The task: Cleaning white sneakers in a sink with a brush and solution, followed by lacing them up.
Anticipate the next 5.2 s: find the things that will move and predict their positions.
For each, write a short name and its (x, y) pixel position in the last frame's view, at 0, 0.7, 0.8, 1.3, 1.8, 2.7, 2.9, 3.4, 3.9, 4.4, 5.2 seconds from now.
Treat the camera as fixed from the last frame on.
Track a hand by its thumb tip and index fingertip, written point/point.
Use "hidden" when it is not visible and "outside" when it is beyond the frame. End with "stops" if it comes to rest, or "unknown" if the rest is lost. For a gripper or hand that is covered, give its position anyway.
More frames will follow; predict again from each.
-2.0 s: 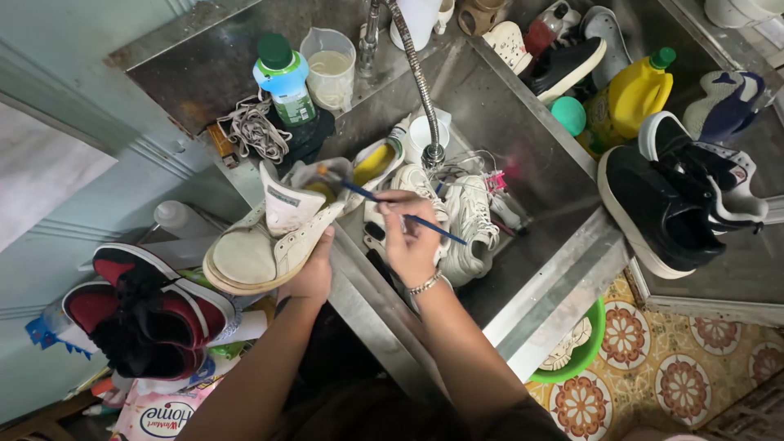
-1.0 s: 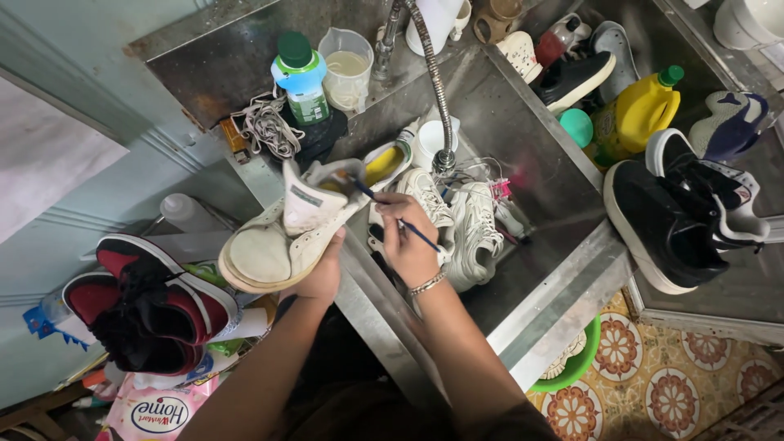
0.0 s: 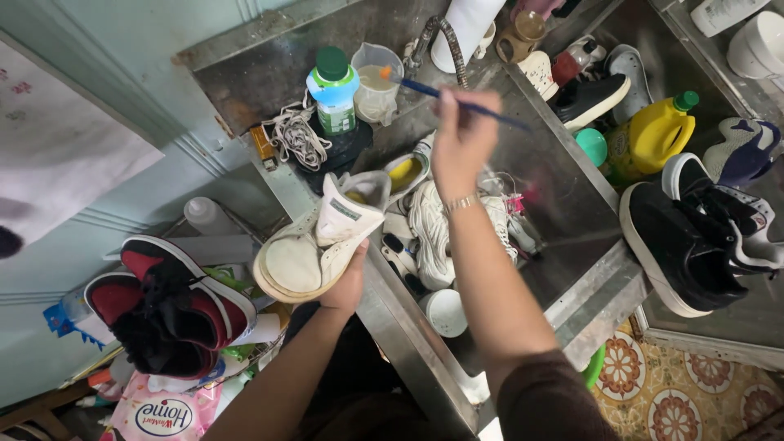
blue paintbrush with orange bristles: (453, 99) (472, 127) (471, 161) (468, 223) (410, 242) (422, 215) (476, 168) (420, 76) (475, 124) (464, 221) (463, 214)
right hand: (444, 94)/(456, 97) (481, 123)/(491, 125) (482, 159)/(491, 161) (458, 216)/(472, 220) (403, 244)/(404, 242) (413, 216)/(418, 217) (477, 163)/(490, 166) (409, 74)/(417, 71) (481, 119)/(490, 120) (477, 217)/(483, 218) (475, 213)/(482, 213)

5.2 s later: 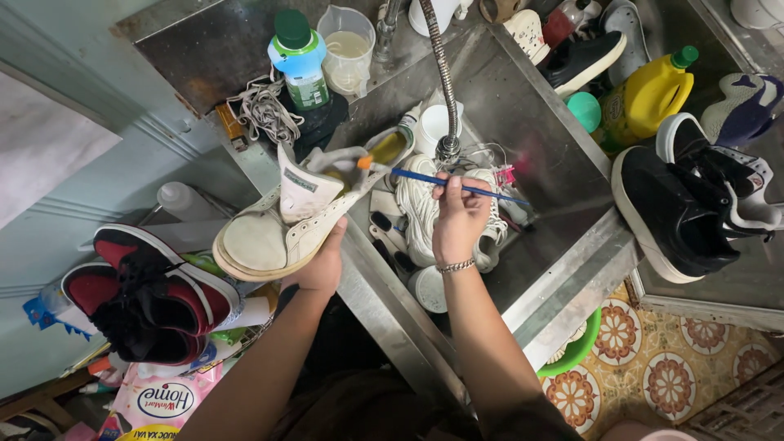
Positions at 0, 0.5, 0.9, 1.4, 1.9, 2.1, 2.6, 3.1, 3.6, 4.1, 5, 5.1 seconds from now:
white sneaker with yellow insole and green heel: (292, 217) (287, 213) (298, 212) (320, 234) (331, 242) (331, 243) (334, 250) (345, 253) (329, 248) (355, 273) (303, 244) (302, 243)
blue paintbrush with orange bristles: (443, 183) (469, 192) (407, 47) (437, 54) (460, 209) (466, 238) (468, 260) (472, 253) (432, 274) (426, 318) (483, 163) (464, 106)
left hand: (341, 222)/(329, 204) (340, 223)/(323, 205) (346, 226)/(332, 206) (310, 221)/(292, 184) (301, 228)/(310, 191) (303, 230)/(310, 191) (305, 233)/(329, 195) (317, 240)/(330, 201) (300, 240)/(309, 210) (335, 397)/(320, 281) (271, 293)/(255, 261) (271, 296)/(254, 261)
right hand: (455, 180)/(463, 180) (478, 191)/(485, 194) (399, 47)/(409, 44) (435, 52)/(446, 49) (460, 207)/(476, 208) (457, 231)/(474, 231) (450, 249)/(464, 246) (448, 244)/(461, 243) (412, 266)/(417, 267) (401, 302)/(402, 303) (489, 162)/(500, 164) (459, 102)/(477, 104)

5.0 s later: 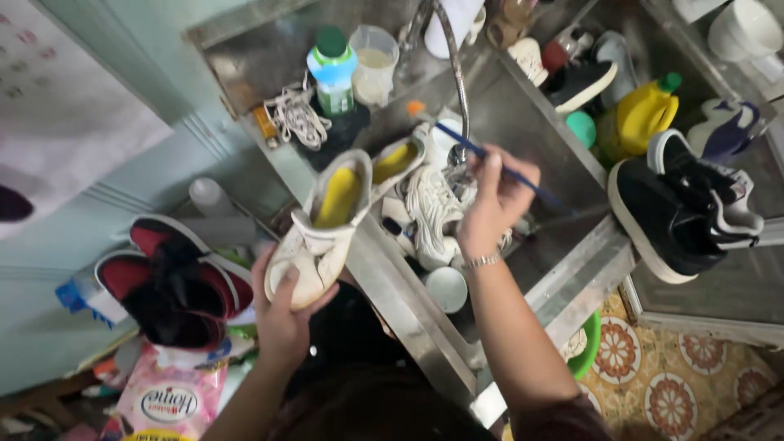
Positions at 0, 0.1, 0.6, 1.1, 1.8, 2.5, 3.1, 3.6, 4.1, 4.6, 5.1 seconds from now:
blue paintbrush with orange bristles: (488, 158) (471, 109) (414, 55) (464, 101) (445, 185) (436, 179) (420, 184) (404, 50) (454, 79) (423, 186) (418, 191)
left hand: (291, 273)/(276, 246) (291, 276)/(274, 246) (292, 276)/(277, 248) (297, 273)/(279, 246) (300, 274)/(282, 247) (302, 273)/(285, 247) (301, 273)/(285, 246) (280, 270)/(286, 245) (286, 270)/(291, 246) stops
right hand: (493, 157)/(503, 160) (466, 105)/(482, 107) (405, 53)/(412, 52) (471, 101)/(481, 102) (447, 182)/(458, 183) (443, 177)/(451, 180) (419, 180)/(433, 183) (398, 49)/(405, 43) (451, 73)/(463, 73) (429, 183)/(440, 183) (411, 190)/(423, 187)

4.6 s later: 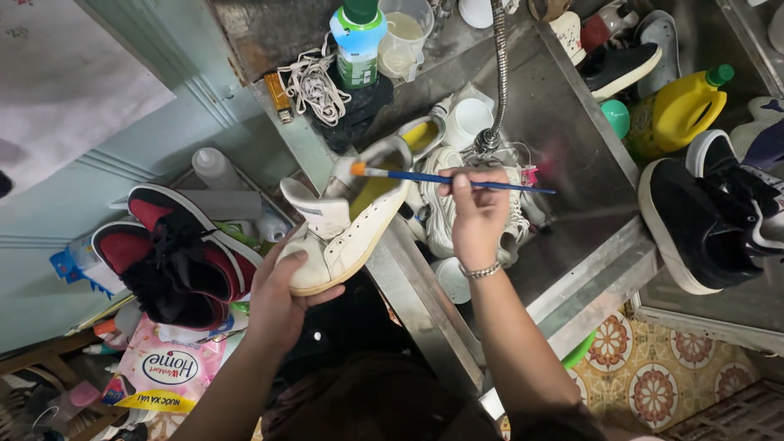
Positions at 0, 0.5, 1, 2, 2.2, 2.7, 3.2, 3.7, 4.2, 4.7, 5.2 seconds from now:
white sneaker with yellow insole and green heel: (344, 220) (344, 219) (343, 221) (347, 212) (350, 215) (348, 214) (345, 215) (345, 214) (376, 240) (524, 210) (543, 125)
blue paintbrush with orange bristles: (453, 180) (450, 187) (479, 183) (517, 70) (532, 119) (463, 228) (451, 226) (448, 239) (533, 305) (522, 340) (520, 336)
left hand: (299, 256)/(308, 229) (300, 255)/(309, 230) (302, 261)/(303, 228) (316, 276)/(290, 240) (318, 279)/(292, 242) (324, 279)/(298, 239) (323, 281)/(297, 242) (324, 279)/(299, 240) (355, 285)/(345, 237) (524, 227)/(507, 210) (564, 160)/(553, 156)
right hand: (460, 177)/(472, 178) (442, 186)/(456, 184) (466, 176)/(482, 175) (520, 61)/(530, 64) (555, 121)/(563, 124) (464, 228)/(479, 231) (451, 226)/(465, 229) (444, 236)/(456, 235) (537, 307)/(545, 309) (529, 328)/(533, 328) (531, 330)/(536, 332)

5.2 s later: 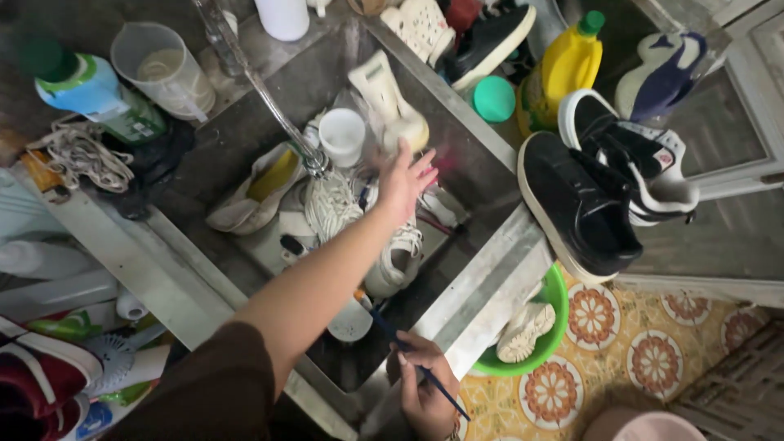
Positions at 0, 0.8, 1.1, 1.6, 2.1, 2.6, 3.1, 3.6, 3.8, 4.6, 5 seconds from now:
white sneaker with yellow insole and green heel: (390, 108) (368, 139) stops
blue paintbrush with orange bristles: (413, 358) (427, 355) (424, 350) (362, 293) stops
chunky white laced sneaker: (397, 251) (387, 229) (370, 280) (241, 402) (228, 439) outside outside outside outside outside outside
left hand: (403, 143)/(404, 139) (392, 255)/(398, 247) (348, 313)/(348, 296) outside outside (88, 410)/(91, 406) outside/(124, 439) outside outside outside outside
right hand: (404, 357)/(408, 358) (421, 355)/(424, 352) (410, 348)/(437, 318) (339, 381)/(337, 365) outside outside outside outside outside outside outside

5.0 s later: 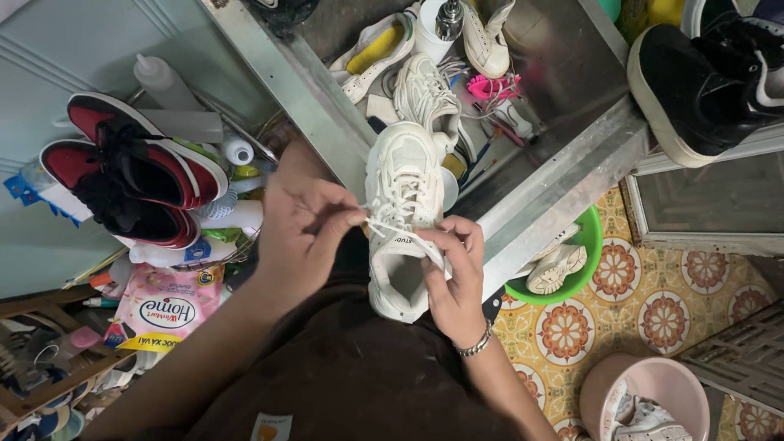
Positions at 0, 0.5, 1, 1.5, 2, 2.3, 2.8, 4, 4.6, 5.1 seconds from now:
chunky white laced sneaker: (404, 220) (412, 206) (412, 195) (414, 195) (416, 202) (416, 203) (415, 199) (420, 178) (422, 172) (425, 170)
left hand: (353, 212)/(320, 195) (414, 234)/(394, 207) (429, 226)/(410, 205) (422, 220)/(403, 192) (406, 251)/(404, 195) (402, 244)/(396, 193) (416, 252)/(419, 243) (424, 234)/(421, 226) (433, 213)/(427, 216) (436, 217)/(432, 212)
right hand: (426, 264)/(420, 236) (427, 247)/(436, 240) (431, 245)/(434, 239) (427, 251)/(431, 234) (419, 253)/(428, 238) (419, 259)/(426, 244) (429, 257)/(438, 244) (430, 239)/(441, 228) (438, 221)/(451, 217) (449, 225)/(455, 217)

